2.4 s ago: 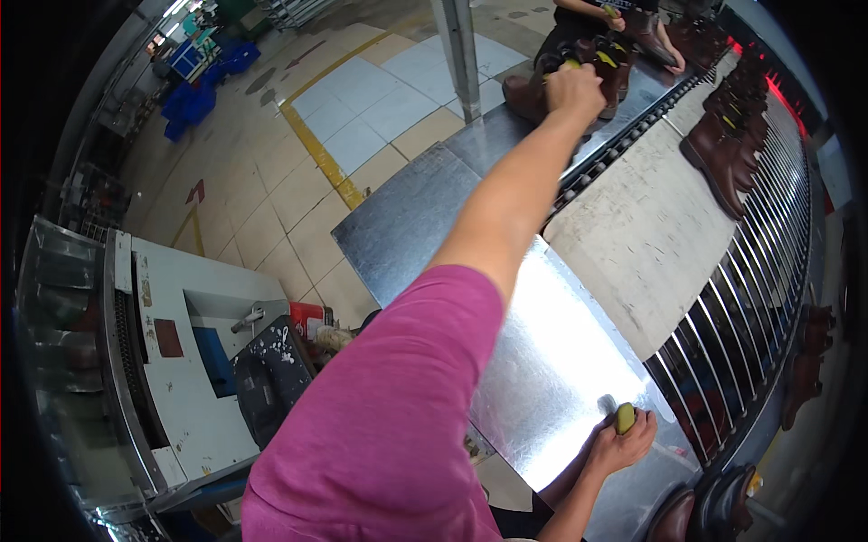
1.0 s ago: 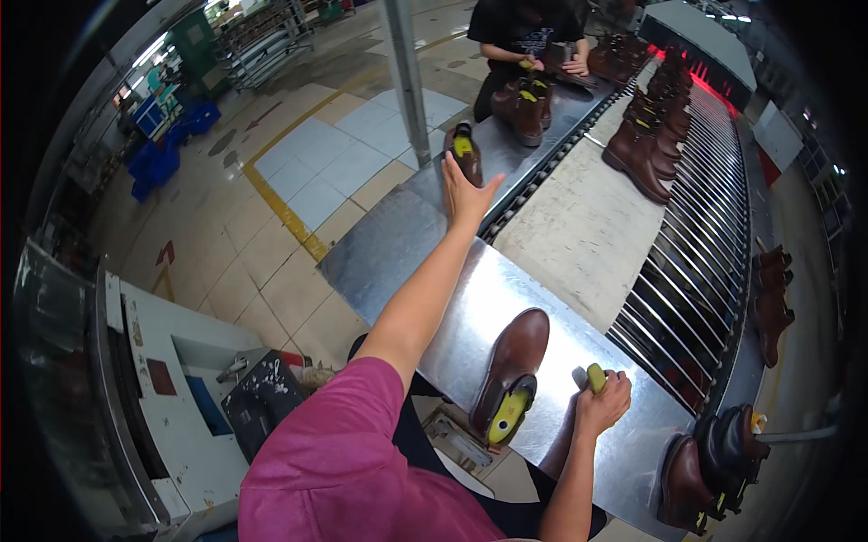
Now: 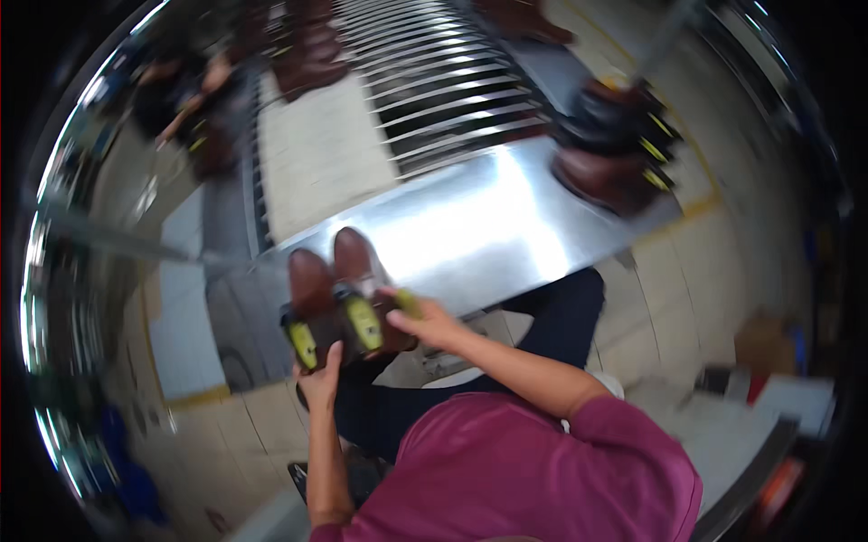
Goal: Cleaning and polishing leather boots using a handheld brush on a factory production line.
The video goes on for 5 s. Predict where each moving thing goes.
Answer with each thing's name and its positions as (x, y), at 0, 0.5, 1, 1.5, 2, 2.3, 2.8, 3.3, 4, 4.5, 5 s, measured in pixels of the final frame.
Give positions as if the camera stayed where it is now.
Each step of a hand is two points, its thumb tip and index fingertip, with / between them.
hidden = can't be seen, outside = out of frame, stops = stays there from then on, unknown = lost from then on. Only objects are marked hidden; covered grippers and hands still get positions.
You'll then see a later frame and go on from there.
yellow-green polishing stick: (407, 304) (544, 263) (579, 297) (376, 283) (352, 269) (353, 278) (354, 295) (365, 299) (303, 291) (290, 321) (295, 319)
brown leather boot: (364, 291) (507, 230) (532, 217) stops
brown leather boot: (311, 309) (455, 230) (479, 217) stops
brown leather boot: (606, 179) (606, 179) (606, 179) (606, 179) (612, 173) (586, 90) (583, 74) stops
brown leather boot: hidden hidden (558, 36) (558, 36) (558, 36) (558, 36) (558, 36) (554, 41) (383, 144) (361, 281) (354, 297)
black leather boot: (610, 133) (610, 133) (610, 133) (610, 133) (610, 133) (610, 133) (610, 133) (610, 133) (610, 133) (610, 133) (626, 158)
left hand: (345, 344)/(325, 333) (472, 274)/(432, 239) (481, 333)/(478, 317) (408, 286)/(399, 278) (372, 267)/(365, 267) (372, 272)/(364, 272) (374, 285)/(367, 285) (383, 288)/(375, 287) (334, 276)/(335, 268) (306, 293)/(310, 276) (316, 300)/(311, 293)
right hand: (392, 319)/(387, 296) (523, 261)/(521, 237) (563, 281)/(559, 296) (657, 213)/(670, 196) (632, 166)/(634, 142) (593, 69)/(605, 69) (590, 51)/(596, 45) (533, 23)/(548, 11) (402, 105)/(415, 101) (540, 197)/(544, 189) (651, 177)/(659, 159)

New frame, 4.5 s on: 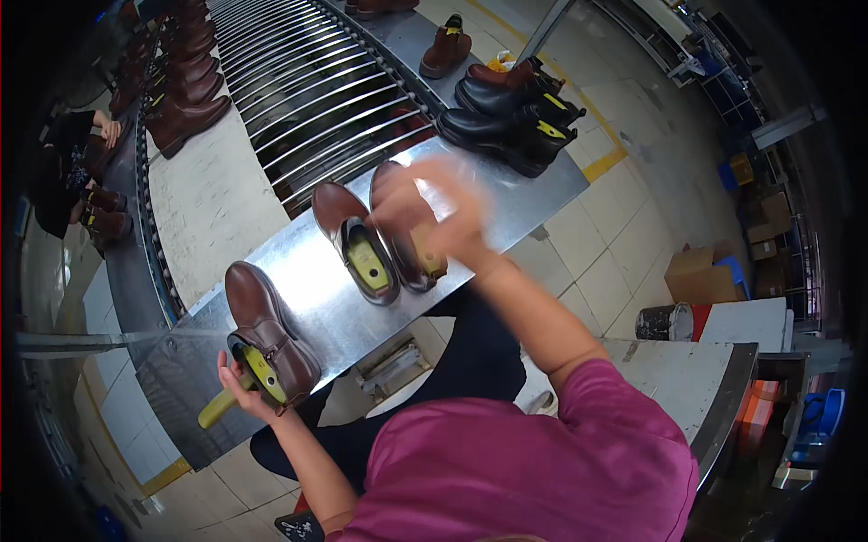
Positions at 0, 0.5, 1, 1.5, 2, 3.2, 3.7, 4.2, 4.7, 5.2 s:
yellow-green polishing stick: (221, 404) (226, 395) (227, 401) (240, 416) (235, 379) (338, 314) (323, 344) (327, 357) (338, 376) (352, 374)
brown leather boot: (270, 336) (271, 351) (275, 357) (288, 370) (283, 326) (270, 389) (298, 399) (277, 420) (236, 411) (280, 405)
black leather boot: (505, 138) (505, 133) (419, 29) stops
left hand: (224, 372)/(221, 352) (237, 369)/(230, 364) (234, 374)/(231, 371) (245, 372)/(245, 370) (240, 349)/(241, 346) (282, 441)/(260, 419) (334, 462)/(288, 441) (249, 492)/(221, 473) (216, 480)/(194, 437) (232, 435)/(231, 395)
right hand: (410, 215)/(412, 206) (536, 142)/(542, 121) (430, 9)/(444, 17) (408, 18)/(437, 12) (393, 356)/(363, 318) (312, 310)/(306, 294) (299, 350)/(276, 326) (308, 374)/(279, 334) (315, 395)/(294, 343) (324, 393)/(312, 363)

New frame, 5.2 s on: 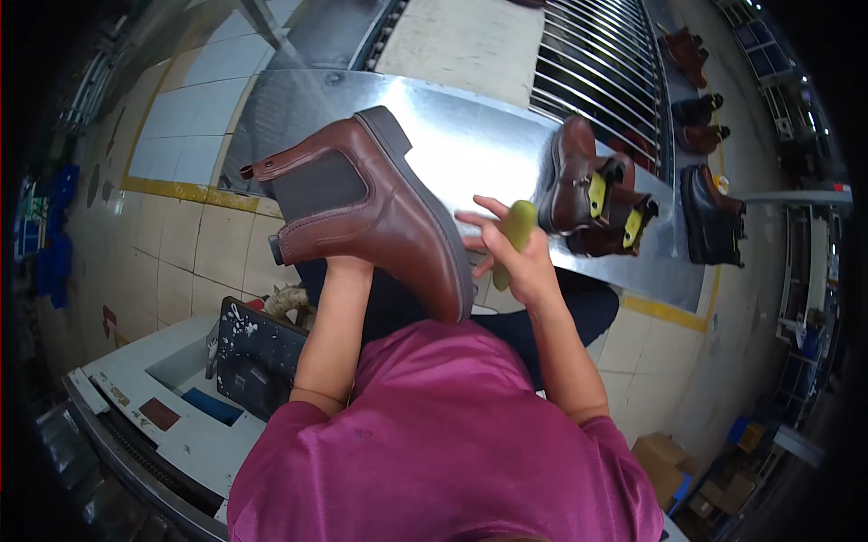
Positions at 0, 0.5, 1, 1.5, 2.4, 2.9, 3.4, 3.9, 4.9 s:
yellow-green polishing stick: (513, 241) (503, 235) (515, 221) (511, 225) (482, 206) (483, 205) (475, 205) (481, 167) (452, 134)
brown leather boot: (373, 210) (420, 240) (427, 230) (430, 241) (385, 242) (377, 239) (368, 241) (371, 221) (370, 236)
left hand: (322, 182)/(357, 156) (339, 233)/(381, 208) (424, 273)/(392, 212) (406, 276)/(396, 233) (370, 271)/(388, 244) (374, 263)/(398, 239) (362, 263)/(384, 244) (350, 229)/(352, 203) (338, 241)/(327, 223)
right hand: (487, 230)/(477, 204) (483, 215)/(484, 188) (499, 203)/(493, 164) (494, 220)/(482, 175) (455, 212)/(449, 175) (455, 209)/(449, 186) (446, 208)/(441, 187) (463, 148)/(450, 144) (453, 105)/(429, 104)

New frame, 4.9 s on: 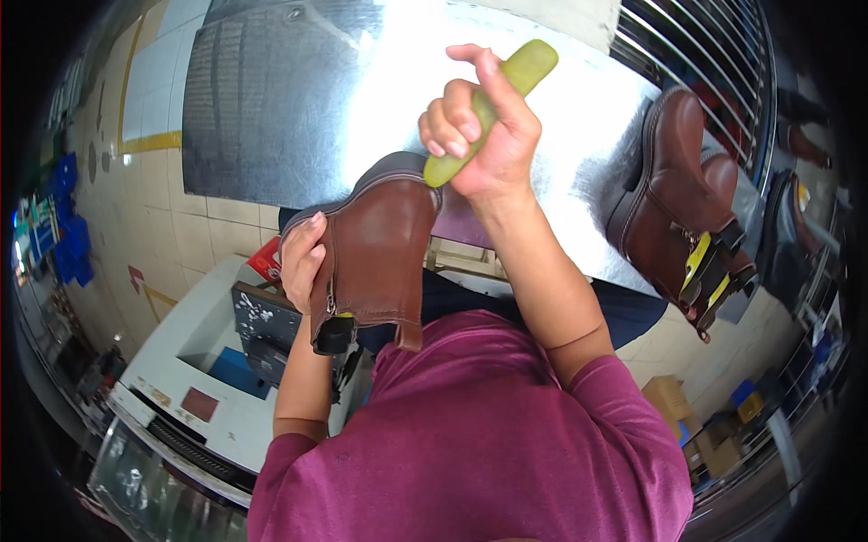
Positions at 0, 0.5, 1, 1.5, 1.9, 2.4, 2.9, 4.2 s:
yellow-green polishing stick: (491, 111) (479, 84) (470, 99) (528, 104) (567, 160) (575, 167) (584, 187) (596, 148)
brown leather boot: (373, 251) (353, 209) (338, 209) (394, 183) (432, 135) (440, 125) (442, 122) (445, 174)
left hand: (332, 262)/(312, 248) (354, 235)/(305, 199) (345, 227)/(286, 194) (389, 208)/(373, 148) (439, 127)/(397, 89) (455, 110)/(414, 66) (458, 115)/(422, 70) (444, 193)/(398, 144)
right hand: (493, 55)/(446, 53) (450, 40)/(426, 55) (471, 44)/(451, 58) (479, 111)/(470, 95) (549, 126)/(534, 104) (563, 134)/(542, 106) (577, 155)/(561, 128) (609, 108)/(596, 110)

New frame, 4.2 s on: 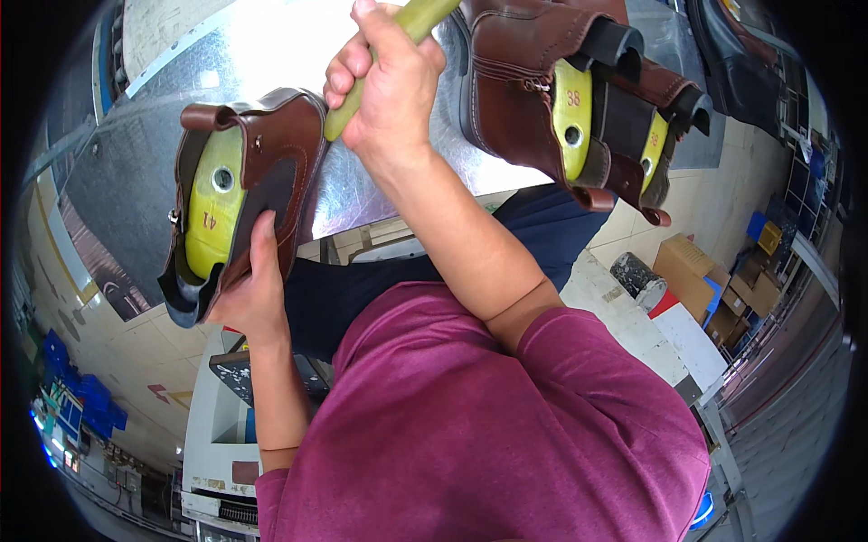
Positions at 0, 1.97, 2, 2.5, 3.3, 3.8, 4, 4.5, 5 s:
yellow-green polishing stick: (385, 60) (458, 129) (457, 146) (466, 146) (366, 210) (362, 209) (358, 210) (351, 241) (353, 216)
brown leather boot: (251, 196) (286, 263) (284, 266) (245, 212) (213, 245) (216, 239) (215, 242) (212, 206) (180, 225)
left hand: (264, 212)/(192, 207) (239, 338)/(181, 320) (245, 346)/(179, 328) (145, 299)/(80, 256) (121, 272)/(115, 233) (124, 263)/(122, 226) (124, 263)/(123, 225) (142, 163)/(146, 135) (233, 236)/(177, 250)
right hand: (365, 8)/(360, 21) (423, 115)/(413, 115) (426, 125)/(417, 123) (415, 151)/(394, 133) (317, 235)/(300, 213) (312, 235)/(297, 216) (307, 236)/(294, 215) (298, 248)/(290, 215) (304, 206)/(290, 182)

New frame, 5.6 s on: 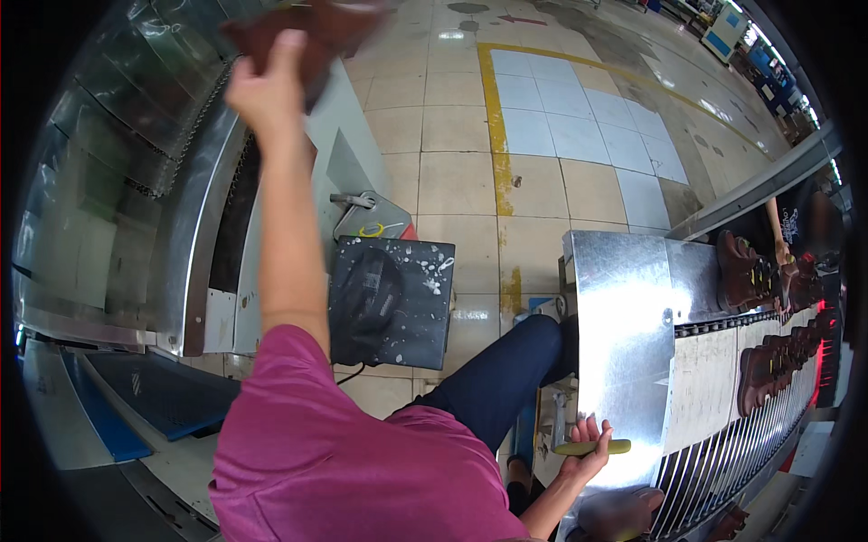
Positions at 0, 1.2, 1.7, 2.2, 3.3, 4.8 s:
yellow-green polishing stick: (593, 447) (564, 490) (537, 508) (636, 457) (619, 462) (605, 392)
bunch of brown leather boots: (746, 274) (746, 274) (746, 274) (746, 274) (733, 285) (630, 309)
left hand: (301, 29)/(279, 45) (592, 205)/(599, 193) (654, 512)/(635, 516) (720, 345)/(716, 337) (753, 273)/(751, 267) (623, 284)/(633, 242)
right hand: (615, 429)/(607, 420) (563, 485)/(581, 483) (541, 496)/(546, 494) (639, 443)/(638, 436) (629, 446)/(628, 441) (613, 371)/(627, 363)

